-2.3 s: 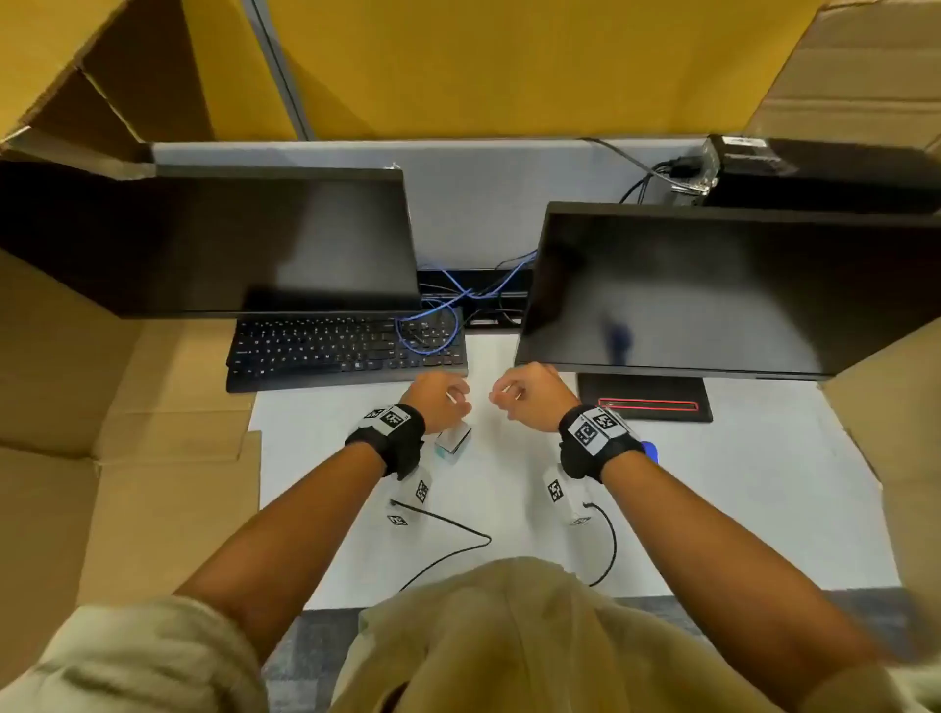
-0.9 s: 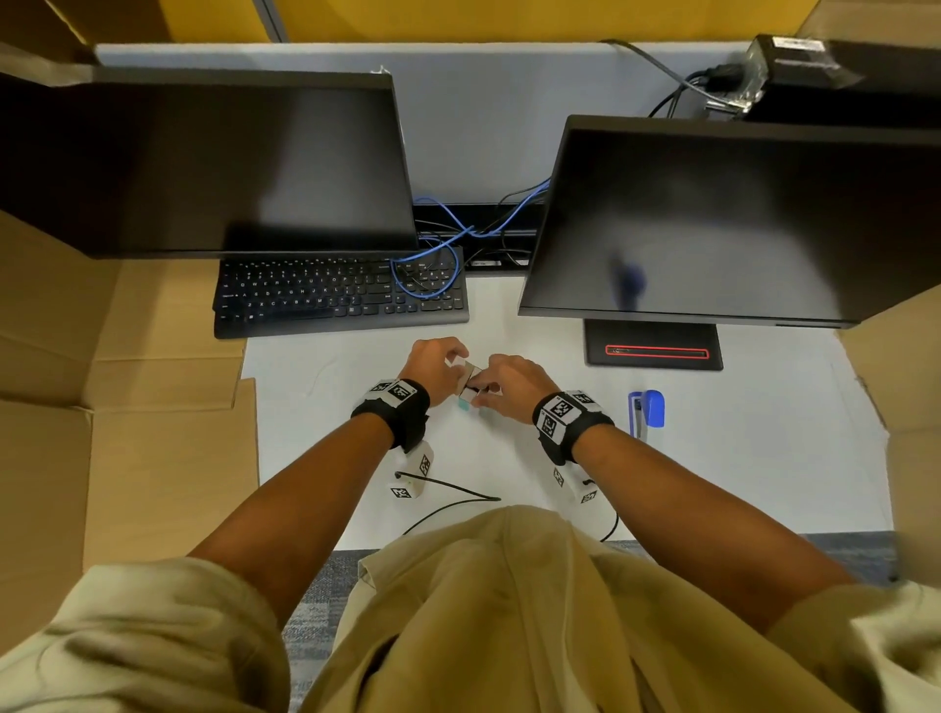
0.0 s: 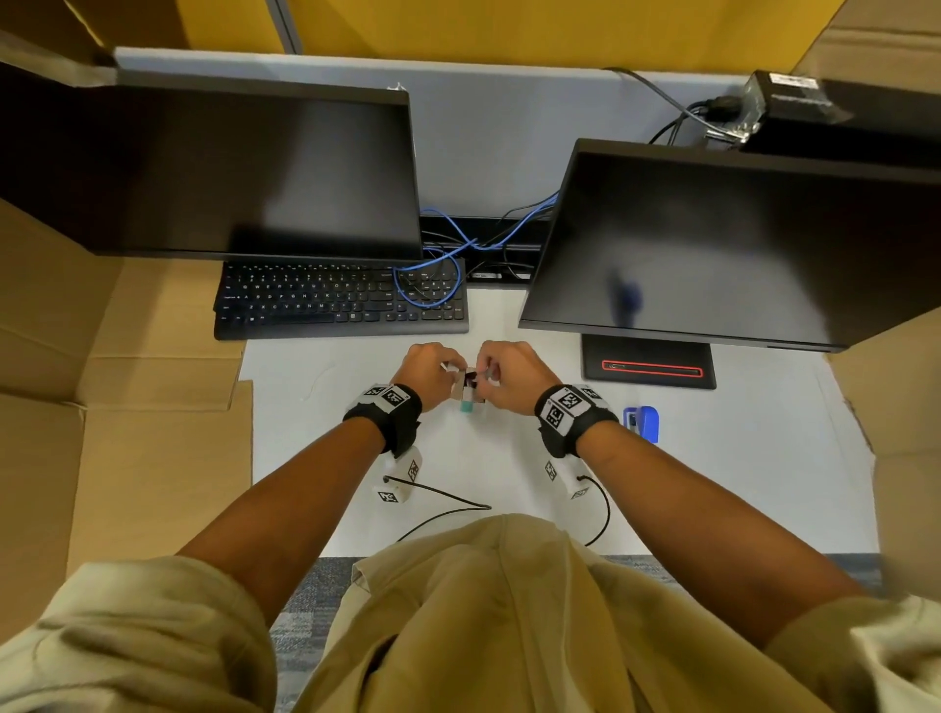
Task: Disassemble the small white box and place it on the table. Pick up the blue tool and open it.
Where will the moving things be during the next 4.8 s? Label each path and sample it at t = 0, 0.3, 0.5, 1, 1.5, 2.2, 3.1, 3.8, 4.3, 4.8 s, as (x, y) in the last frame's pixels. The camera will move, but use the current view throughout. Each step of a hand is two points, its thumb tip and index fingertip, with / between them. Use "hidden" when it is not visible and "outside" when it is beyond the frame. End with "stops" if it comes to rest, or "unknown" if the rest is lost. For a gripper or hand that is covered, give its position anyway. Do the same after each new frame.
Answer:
blue stapler: (641, 423) (641, 423) (641, 423) (641, 423) (641, 423) (641, 423) (651, 436) (547, 423) (554, 425) (575, 428)
strip of metal staples: hidden (519, 361) (499, 392) (499, 392) (499, 392) hidden hidden hidden hidden hidden
left hand: (453, 373)/(462, 370) (464, 384)/(466, 369) (468, 389)/(470, 360) (496, 393)/(487, 365) (491, 391)/(490, 370) (487, 390)/(488, 368) (608, 421)/(615, 397) (526, 431)/(533, 421) (517, 422)/(521, 417) (518, 419)/(520, 420)
right hand: (482, 381)/(483, 378) (504, 356)/(514, 372) (515, 381)/(500, 365) (494, 405)/(489, 378) (511, 398)/(503, 378) (543, 393)/(529, 371) (632, 424)/(667, 423) (545, 440)/(554, 420) (575, 441)/(584, 418) (615, 441)/(623, 428)

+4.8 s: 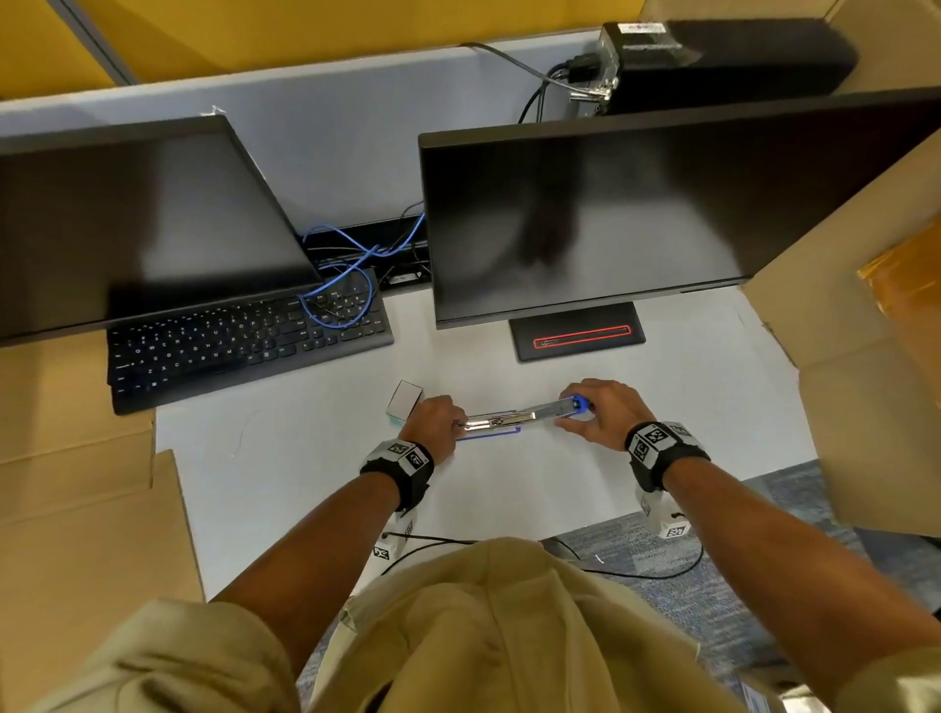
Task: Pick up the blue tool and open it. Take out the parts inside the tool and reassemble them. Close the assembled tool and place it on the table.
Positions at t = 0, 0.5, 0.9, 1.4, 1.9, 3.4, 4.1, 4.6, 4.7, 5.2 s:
blue stapler: (515, 418) (512, 415) (512, 419) (514, 420) (510, 419) (516, 416) (501, 419) (504, 417) (504, 415) (483, 417)
right hand: (557, 420)/(564, 404) (554, 410)/(573, 385) (555, 395)/(582, 388) (501, 411)/(489, 399) (487, 414)/(486, 407) (479, 430)/(480, 419) (543, 421)/(535, 406) (551, 417)/(546, 394) (541, 414)/(541, 392) (500, 425)/(497, 404)

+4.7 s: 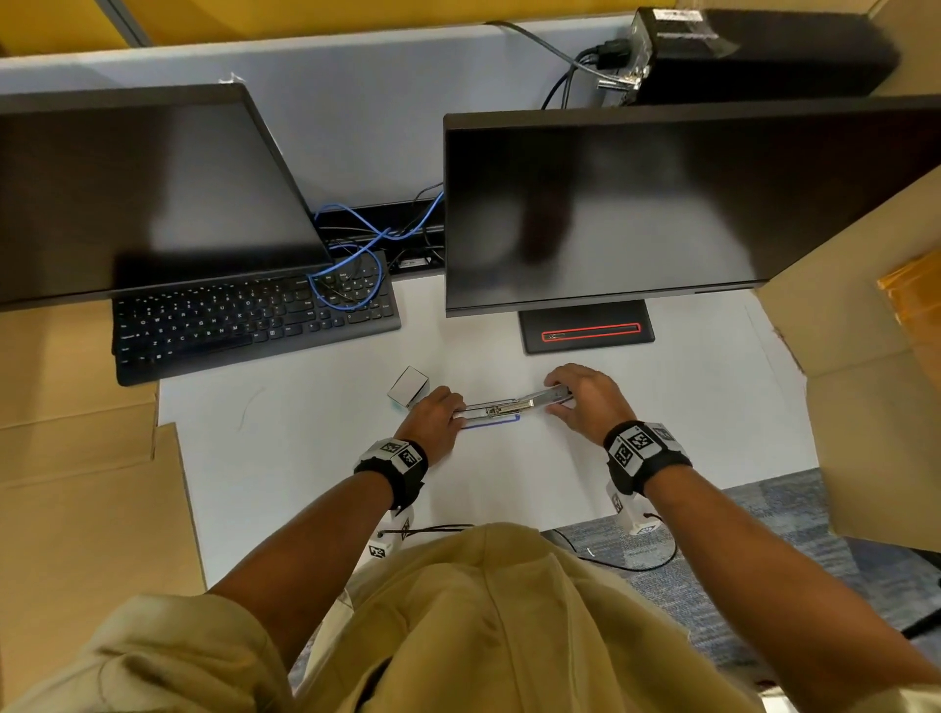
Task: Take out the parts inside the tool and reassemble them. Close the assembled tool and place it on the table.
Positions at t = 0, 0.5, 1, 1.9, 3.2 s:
small white staple box: (407, 388) (407, 388) (407, 388) (407, 388) (455, 372)
blue stapler: (509, 407) (488, 408) (470, 428) (495, 375) (498, 368)
left hand: (461, 415)/(461, 410) (457, 414)/(459, 408) (462, 454)/(457, 410) (459, 400)/(466, 376) (448, 381)/(467, 344)
right hand: (547, 408)/(548, 386) (505, 416)/(502, 395) (489, 432)/(472, 411) (485, 401)/(496, 355) (496, 392)/(503, 350)

